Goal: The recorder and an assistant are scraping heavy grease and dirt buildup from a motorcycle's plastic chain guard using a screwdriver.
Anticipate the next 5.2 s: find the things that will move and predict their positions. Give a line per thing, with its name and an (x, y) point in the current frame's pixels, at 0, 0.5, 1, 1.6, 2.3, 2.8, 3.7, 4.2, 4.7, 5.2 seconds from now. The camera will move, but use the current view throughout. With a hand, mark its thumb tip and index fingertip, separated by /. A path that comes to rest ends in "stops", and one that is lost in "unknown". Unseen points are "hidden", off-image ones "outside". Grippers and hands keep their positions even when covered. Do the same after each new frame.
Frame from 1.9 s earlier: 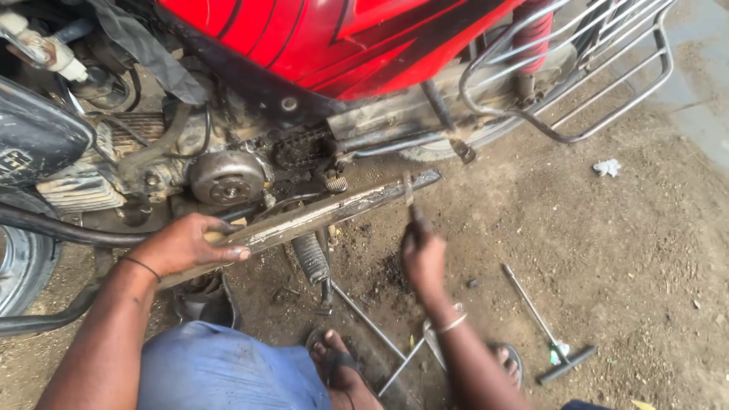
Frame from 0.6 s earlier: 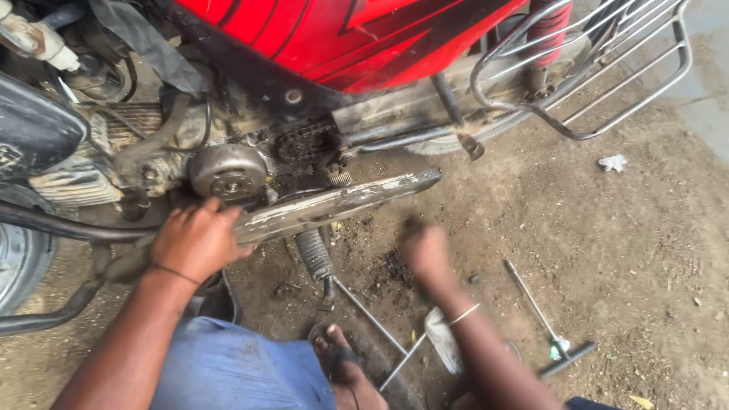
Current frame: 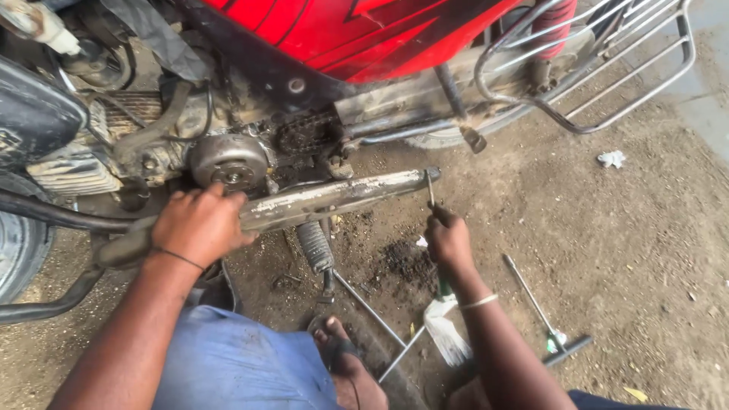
long dirty plastic chain guard: (282, 210) (279, 211) (282, 212) (278, 212) (278, 209) (279, 208) (278, 211) (271, 215) stops
green-handled screwdriver: (437, 228) (417, 221) (416, 226) (429, 227) (436, 226) (434, 228) (480, 230) (457, 243) (451, 248) (465, 239)
left hand: (249, 245)/(239, 204) (248, 244)/(236, 201) (245, 249)/(234, 207) (248, 246)/(235, 209) (245, 245)/(233, 205) (240, 252)/(228, 211) (242, 249)/(233, 208) (233, 252)/(227, 213) stops
right hand: (425, 222)/(417, 209) (408, 216)/(399, 208) (404, 222)/(395, 202) (421, 220)/(410, 207) (433, 220)/(424, 209) (414, 217)/(408, 205) (481, 227)/(468, 223) (449, 235)/(450, 220) (448, 230)/(434, 226) (472, 219)/(457, 214)

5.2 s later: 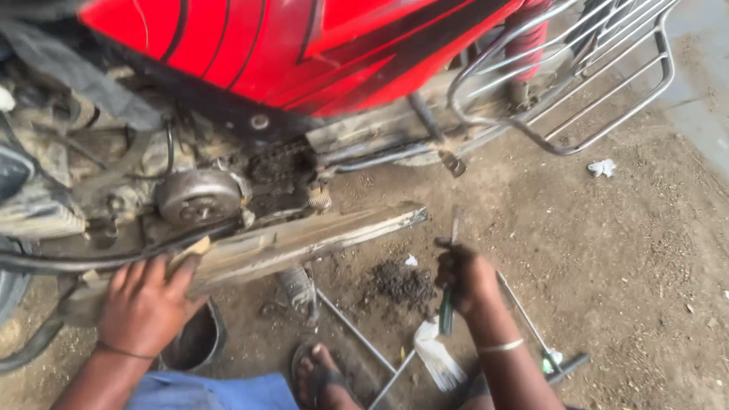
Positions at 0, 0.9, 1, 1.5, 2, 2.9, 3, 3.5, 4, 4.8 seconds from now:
green-handled screwdriver: (451, 268) (401, 300) (421, 284) (418, 293) (428, 291) (427, 268) (440, 270) (432, 273) (498, 252) (437, 263)
left hand: (204, 299)/(198, 255) (202, 298)/(193, 255) (201, 295)/(191, 254) (203, 299)/(192, 258) (203, 299)/(188, 262) (206, 299)/(187, 261) (204, 296)/(188, 261) (204, 298)/(185, 263) (206, 296)/(187, 261) (205, 306)/(187, 268)
right hand: (458, 246)/(442, 241) (403, 274)/(385, 274) (421, 269)/(406, 274) (422, 264)/(402, 266) (427, 271)/(409, 267) (424, 245)/(408, 253) (438, 245)/(424, 250) (426, 249)/(415, 246) (498, 227)/(489, 222) (428, 241)/(421, 235)

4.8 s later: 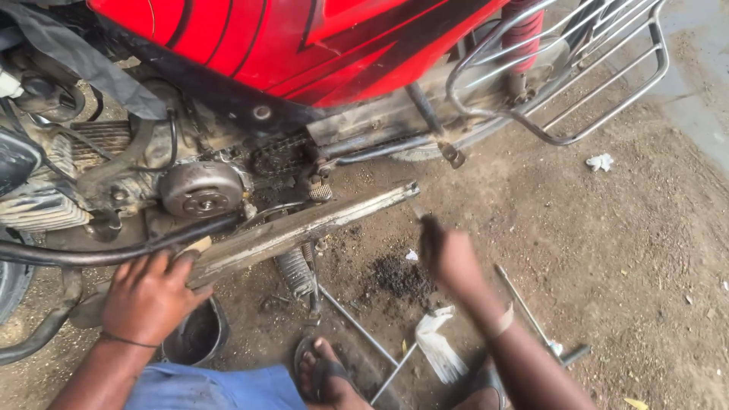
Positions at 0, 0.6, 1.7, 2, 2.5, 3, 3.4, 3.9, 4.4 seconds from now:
long dirty plastic chain guard: (253, 245) (254, 245) (257, 242) (263, 240) (271, 239) (265, 241) (268, 239) (264, 238) (273, 234)
green-handled screwdriver: (436, 248) (471, 220) (446, 239) (448, 231) (402, 236) (345, 262) (375, 261) (371, 259) (352, 263)
left hand: (210, 294)/(192, 257) (207, 290)/(192, 251) (214, 286)/(196, 251) (225, 285)/(206, 250) (244, 269)/(228, 247) (246, 269)/(229, 247) (247, 267)/(235, 245) (247, 267)/(235, 244) (248, 267)/(236, 235)
right hand: (427, 226)/(420, 222) (465, 208)/(462, 206) (439, 225)/(437, 209) (438, 213)/(438, 209) (394, 227)/(391, 229) (339, 258)/(336, 263) (369, 249)/(361, 256) (364, 253)/(362, 249) (342, 254)/(338, 257)

